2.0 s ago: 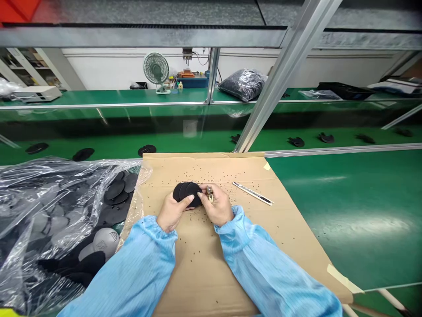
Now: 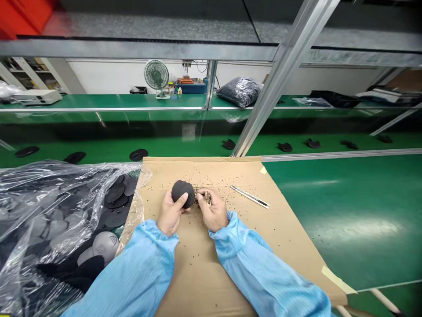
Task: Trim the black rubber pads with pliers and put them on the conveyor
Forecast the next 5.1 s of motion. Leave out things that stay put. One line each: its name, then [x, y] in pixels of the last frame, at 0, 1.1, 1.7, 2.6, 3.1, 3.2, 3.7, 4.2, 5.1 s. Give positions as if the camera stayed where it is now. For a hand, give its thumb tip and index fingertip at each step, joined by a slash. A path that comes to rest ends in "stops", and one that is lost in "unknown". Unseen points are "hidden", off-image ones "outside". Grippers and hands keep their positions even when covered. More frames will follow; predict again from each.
small pliers with cream handles: [208, 198] hidden [177, 139] [177, 151] [186, 137] [193, 136] [214, 142] [196, 180] [201, 198]
black rubber pad: [183, 194] [149, 181] [150, 146] [163, 151] stops
black rubber pad: [228, 144] [228, 144] [228, 144] [228, 144] [228, 144] [226, 147] [215, 160] [200, 177] [177, 183]
left hand: [187, 193]/[183, 188] [178, 186]/[176, 184] [168, 182]/[168, 185] [175, 186]/[176, 186] [176, 187]/[177, 187] [177, 187]/[178, 187] [178, 190]/[183, 193] [164, 181]/[179, 187] [179, 191]/[175, 188]

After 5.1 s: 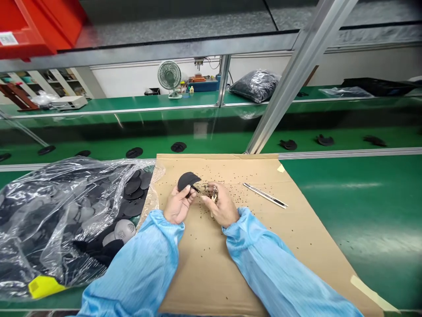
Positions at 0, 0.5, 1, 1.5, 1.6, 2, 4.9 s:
small pliers with cream handles: [212, 194] [205, 192] [204, 191] [204, 191] [208, 192] [206, 194] [198, 189]
left hand: [190, 186]/[187, 184] [190, 188]/[190, 187] [190, 190]/[192, 188] [189, 189]/[190, 187] [187, 186]/[188, 185] [187, 186]/[186, 185] [179, 177]/[188, 177]
right hand: [203, 196]/[208, 184] [202, 197]/[201, 185] [204, 195]/[204, 185] [206, 195]/[203, 187] [206, 194]/[204, 187] [203, 198]/[201, 188] [193, 194]/[190, 191]

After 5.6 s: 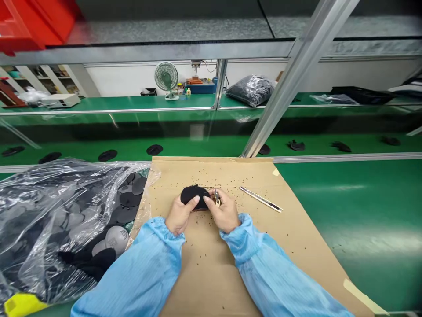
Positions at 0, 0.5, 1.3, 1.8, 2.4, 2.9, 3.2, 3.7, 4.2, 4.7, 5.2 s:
small pliers with cream handles: [217, 198] [216, 201] [208, 209] [207, 210] [207, 211] [206, 203] [207, 156] [206, 162] [205, 168] [204, 175] [220, 202]
black rubber pad: [195, 196] [196, 202] [195, 201] [195, 200] [197, 201] [188, 193] [197, 156] [193, 152] stops
black rubber pad: [264, 150] [264, 150] [264, 150] [264, 150] [264, 150] [264, 150] [264, 150] [240, 161] [214, 172] [187, 184] [195, 204]
left hand: [200, 197]/[199, 190] [203, 202]/[200, 192] [198, 196]/[197, 195] [195, 195]/[198, 198] [196, 195]/[200, 206] [190, 190]/[187, 186] [188, 188]/[186, 186] [190, 188]/[190, 188] [192, 188]/[194, 189] [176, 182]/[192, 188] [200, 202]/[199, 191]
right hand: [207, 197]/[207, 194] [203, 202]/[204, 194] [200, 207]/[199, 205] [202, 208]/[196, 204] [204, 208]/[195, 202] [198, 202]/[194, 194] [203, 156]/[202, 155] [213, 139]/[214, 140] [221, 136]/[223, 137] [196, 176]/[193, 174] [214, 200]/[211, 193]

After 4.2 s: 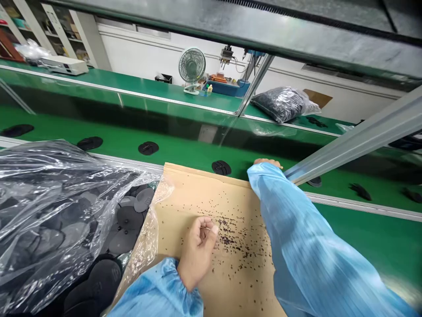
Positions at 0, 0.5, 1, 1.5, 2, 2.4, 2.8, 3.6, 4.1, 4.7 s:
small pliers with cream handles: [243, 208] [244, 223] [259, 266] [249, 249] [231, 252] [229, 248] [245, 249] [236, 256] [222, 259] [218, 255]
black rubber pad: [234, 195] [208, 204] [203, 225] [190, 214] [191, 215] [191, 215] [195, 213] [192, 216] [192, 222] [193, 223]
left hand: [215, 226]/[213, 222] [195, 214]/[214, 226] [231, 260]/[224, 234] [217, 235]/[206, 220] [216, 236]/[207, 224] [216, 237]/[208, 223] [221, 242]/[204, 215] [213, 229]/[208, 223] [221, 239]/[217, 227] [221, 238]/[217, 230]
right hand: [248, 153]/[249, 154] [231, 220]/[226, 214] [249, 260]/[246, 249] [243, 254]/[244, 236] [229, 259]/[227, 239] [234, 254]/[226, 239] [242, 251]/[239, 237] [234, 262]/[230, 242] [222, 267]/[217, 247] [226, 265]/[216, 250]

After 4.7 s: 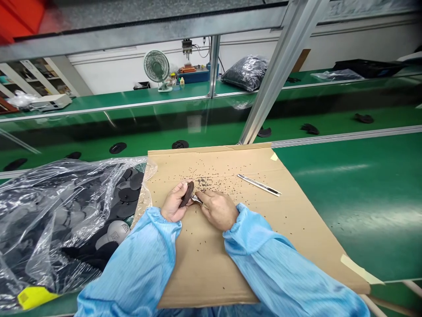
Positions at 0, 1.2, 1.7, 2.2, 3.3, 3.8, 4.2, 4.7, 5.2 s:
small pliers with cream handles: [196, 199] [124, 193] [165, 180] [216, 164] [206, 187] [208, 186] [201, 193] [206, 194] [206, 193]
black rubber pad: [187, 194] hidden hidden [186, 184] [187, 190] [188, 192] [190, 189] stops
flat black oval disc: hidden hidden hidden [198, 175] [193, 189] [194, 192] [190, 188] stops
right hand: [203, 203]/[195, 197] [131, 199]/[126, 195] [115, 205]/[111, 203] [203, 168]/[204, 161] [195, 192]/[199, 181] [192, 193]/[198, 184] [191, 195]/[195, 188] [200, 192]/[195, 190] [200, 192]/[195, 189]

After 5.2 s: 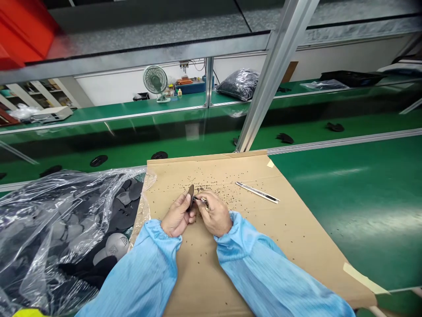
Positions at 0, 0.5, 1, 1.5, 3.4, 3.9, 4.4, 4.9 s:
small pliers with cream handles: [205, 203] [211, 200] [211, 200] [206, 202] hidden hidden hidden [224, 189]
black rubber pad: [191, 197] [188, 203] [187, 201] [183, 196] hidden hidden [176, 151] [176, 151]
black rubber pad: [236, 142] [236, 142] [236, 142] [236, 142] hidden hidden [176, 196] [176, 190]
flat black oval disc: [191, 195] [189, 201] [189, 200] [183, 194] hidden hidden [176, 151] [176, 151]
left hand: [191, 195]/[193, 195] [190, 204]/[183, 203] [193, 204]/[182, 201] [185, 198]/[188, 190] unknown
right hand: [199, 201]/[194, 199] [202, 198]/[201, 194] [200, 197]/[200, 194] [196, 208]/[192, 195] unknown

